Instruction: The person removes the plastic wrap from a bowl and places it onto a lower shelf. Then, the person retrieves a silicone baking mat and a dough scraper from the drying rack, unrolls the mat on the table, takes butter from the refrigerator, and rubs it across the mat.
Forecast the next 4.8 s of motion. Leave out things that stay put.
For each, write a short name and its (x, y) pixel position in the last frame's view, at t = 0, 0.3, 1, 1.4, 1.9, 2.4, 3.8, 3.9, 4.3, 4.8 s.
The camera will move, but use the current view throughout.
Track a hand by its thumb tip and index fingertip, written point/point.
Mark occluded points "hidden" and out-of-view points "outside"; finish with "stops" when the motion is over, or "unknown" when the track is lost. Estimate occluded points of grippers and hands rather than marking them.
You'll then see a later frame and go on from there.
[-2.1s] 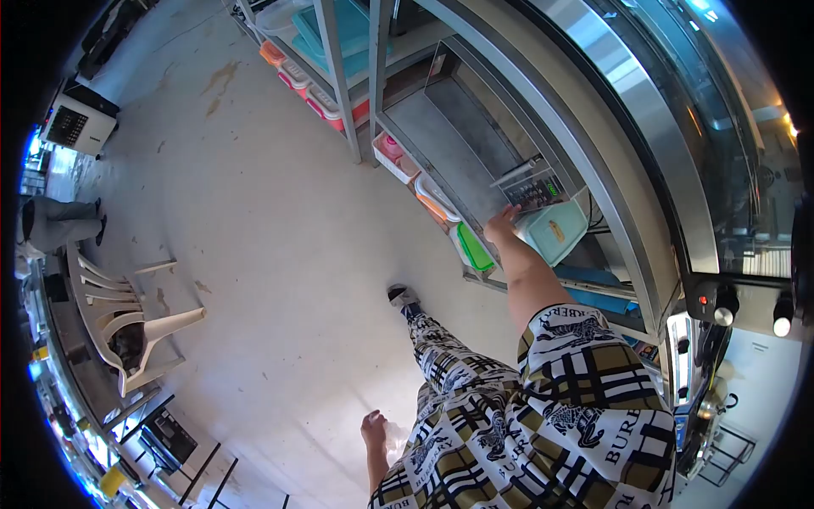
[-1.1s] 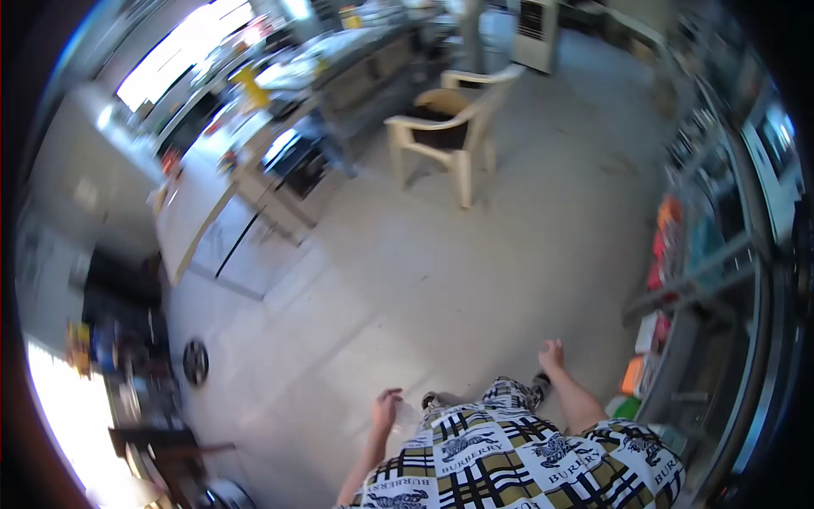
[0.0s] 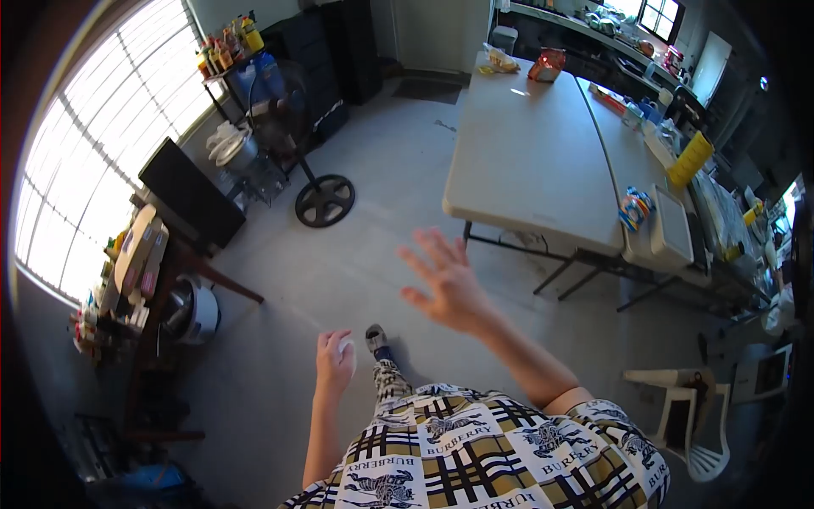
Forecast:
crumpled clear plastic wrap: (343, 346) (312, 205) (394, 58) (402, 35) (468, 11) hidden (499, 23) (496, 30) (495, 31) hidden
left hand: (347, 345)/(347, 333) (315, 206)/(318, 197) (391, 60)/(396, 56) (401, 34)/(405, 33) (465, 9)/(468, 8) (484, 5)/(490, 6) (497, 21)/(498, 23) (493, 28)/(494, 29) (491, 28)/(492, 31) (497, 41)/(495, 42)
right hand: (411, 292)/(409, 253) (347, 181)/(347, 154) (419, 41)/(425, 32) (427, 27)/(433, 21) (467, 10)/(472, 15) (483, 1)/(485, 1) (521, 7)/(521, 7) (522, 7)/(522, 7) (523, 9)/(523, 9) (535, 15)/(536, 15)

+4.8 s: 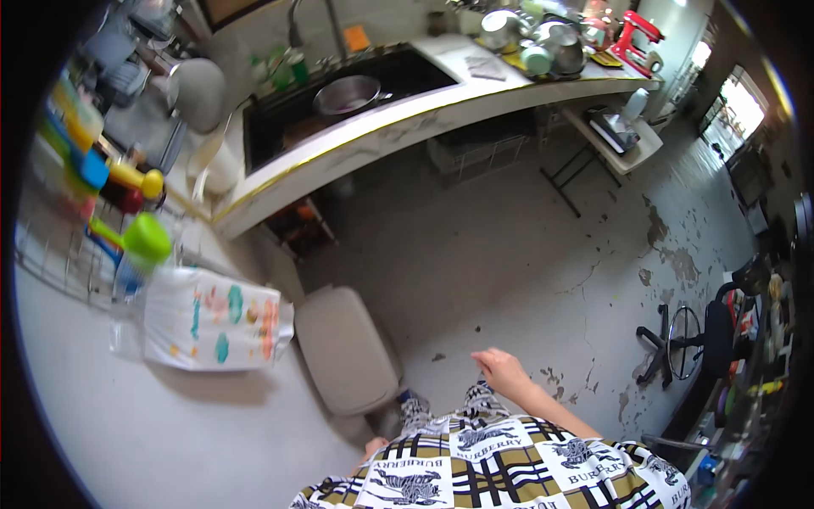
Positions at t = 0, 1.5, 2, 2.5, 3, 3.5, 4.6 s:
red-edged silicone baking mat: hidden hidden (576, 28) (577, 26) (585, 22) (600, 19) (584, 32)
left hand: (387, 439)/(385, 441) (550, 125)/(547, 126) (578, 98)/(571, 101) (588, 89)/(581, 90) (588, 90)/(581, 91) (594, 84)/(589, 86) (590, 29)/(580, 28)
right hand: (475, 367)/(475, 355) (611, 65)/(611, 61) (586, 39)/(590, 35) (591, 34)/(591, 32) (599, 29)/(597, 25) (612, 25)/(613, 23) (612, 57)/(608, 52)

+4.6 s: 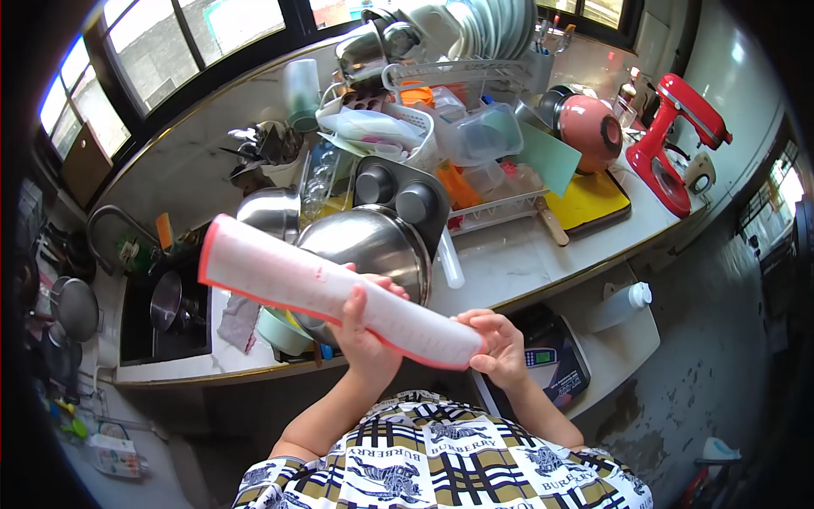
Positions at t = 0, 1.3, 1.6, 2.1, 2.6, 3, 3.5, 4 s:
red-edged silicone baking mat: (341, 294) (188, 401) (193, 395) (200, 394) (207, 386) (206, 377) (197, 356) (207, 363)
purple dough scraper: hidden (364, 115) (366, 113) (368, 133) hidden hidden hidden (381, 129)
translucent white scrapers: hidden (319, 114) (320, 114) (337, 121) (346, 136) (353, 133) (368, 128) (378, 92)
left hand: (352, 290)/(347, 266) (167, 387)/(168, 371) (171, 379)/(173, 365) (177, 378)/(180, 364) (184, 370)/(188, 355) (183, 360)/(188, 344) (173, 335)/(178, 319) (183, 347)/(189, 331)
right hand: (475, 350)/(473, 323) (372, 95)/(378, 89) (376, 94)/(384, 89) (378, 121)/(381, 120) (373, 170)/(377, 140) (369, 170)/(376, 140) (380, 169)/(375, 136) (398, 96)/(388, 89)

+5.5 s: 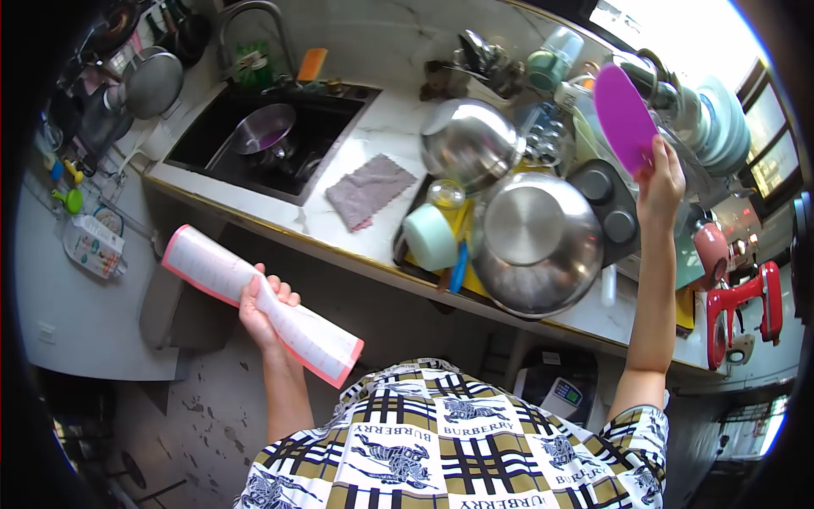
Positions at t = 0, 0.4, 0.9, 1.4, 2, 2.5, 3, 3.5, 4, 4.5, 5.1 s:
red-edged silicone baking mat: (262, 303) (203, 311) (164, 355) (146, 392) (153, 499) (120, 486) (126, 508) hidden hidden hidden hidden
purple dough scraper: (625, 120) (384, 211) (199, 281) (145, 339) (131, 446) (98, 439) (95, 470) (86, 460) hidden hidden hidden
left hand: (251, 277)/(259, 266) (199, 295)/(208, 283) (164, 346)/(168, 334) (144, 386)/(149, 383) (149, 498)/(152, 492) (116, 484)/(119, 481) (123, 508)/(125, 506) unknown
right hand: (657, 141)/(648, 137) (427, 208)/(425, 204) (213, 278)/(215, 265) (156, 344)/(153, 345) (134, 447)/(134, 448) (98, 439)/(100, 440) (95, 470)/(96, 471) unknown

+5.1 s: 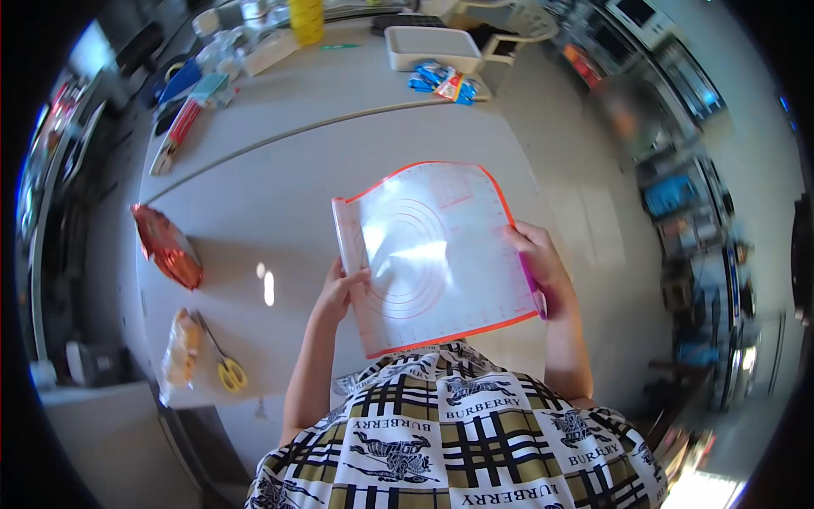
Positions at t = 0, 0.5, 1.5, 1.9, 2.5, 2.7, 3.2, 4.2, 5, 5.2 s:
red-edged silicone baking mat: (435, 258) (477, 246) (467, 237) (462, 238) stops
purple dough scraper: (532, 282) (548, 263) (537, 256) (536, 256) (530, 259) (530, 247) (531, 245) (485, 270) stops
left hand: (367, 273)/(358, 258) (431, 255)/(415, 238) (428, 254)/(386, 241) (395, 277)/(382, 260) (447, 269)/(429, 244) (450, 271)/(430, 247) (428, 275)/(412, 258) (445, 248)/(430, 223) (386, 234)/(359, 226) (349, 314)/(328, 317)
right hand: (499, 230)/(489, 237) (532, 236)/(532, 242) (526, 227)/(530, 231) (527, 229)/(533, 234) (511, 230)/(514, 228) (511, 231)/(503, 233) (516, 220)/(504, 233) (470, 231)/(475, 206) (477, 212)/(484, 191) (478, 216)/(482, 196)

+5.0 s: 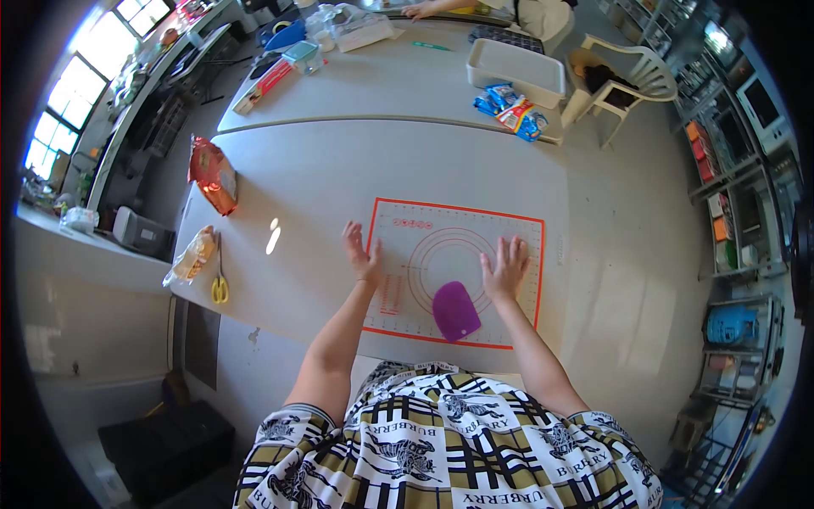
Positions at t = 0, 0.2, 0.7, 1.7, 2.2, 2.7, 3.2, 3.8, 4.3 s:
left hand: (374, 240)/(353, 223) (312, 291)/(294, 286) (265, 404)/(252, 397) (199, 395)/(197, 394) (158, 342)/(159, 340) (158, 223)/(160, 222) (155, 187)/(157, 189) (200, 76)/(202, 76) (209, 74)/(209, 76)
right hand: (482, 257)/(501, 237) (479, 260)/(493, 242) (361, 295)/(368, 272) (168, 275)/(169, 278) (137, 249)/(138, 241) (170, 182)/(178, 174) (170, 109)/(174, 104) (223, 40)/(224, 41) (233, 11)/(234, 11)

